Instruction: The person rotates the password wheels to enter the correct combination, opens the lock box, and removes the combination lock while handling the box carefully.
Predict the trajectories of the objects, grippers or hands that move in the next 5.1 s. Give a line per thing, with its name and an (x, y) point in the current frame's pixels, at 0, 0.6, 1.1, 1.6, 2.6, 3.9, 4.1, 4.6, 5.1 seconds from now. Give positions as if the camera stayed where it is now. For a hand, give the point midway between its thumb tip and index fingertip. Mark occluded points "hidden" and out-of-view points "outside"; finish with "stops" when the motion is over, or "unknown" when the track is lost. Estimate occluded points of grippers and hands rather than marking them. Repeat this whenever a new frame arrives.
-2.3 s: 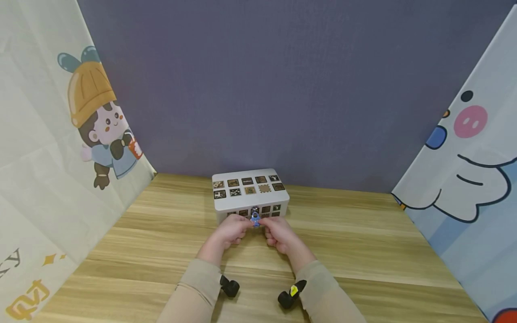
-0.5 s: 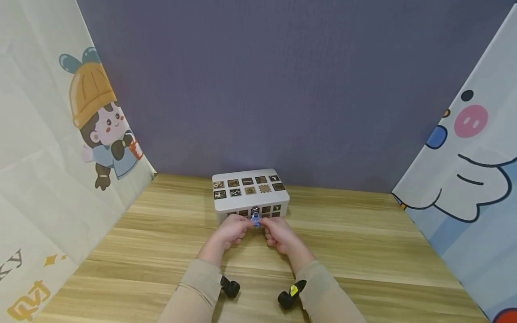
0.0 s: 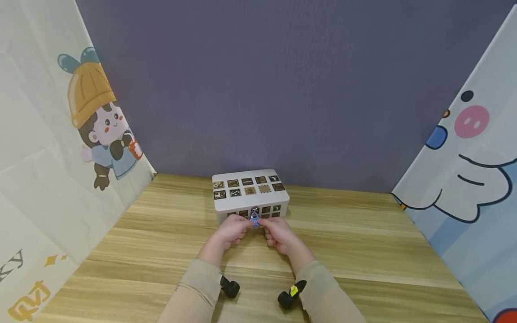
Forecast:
right hand: (259, 225) (266, 214) (267, 214) (262, 221) (260, 225) (260, 225) (260, 225) (261, 223) (263, 220)

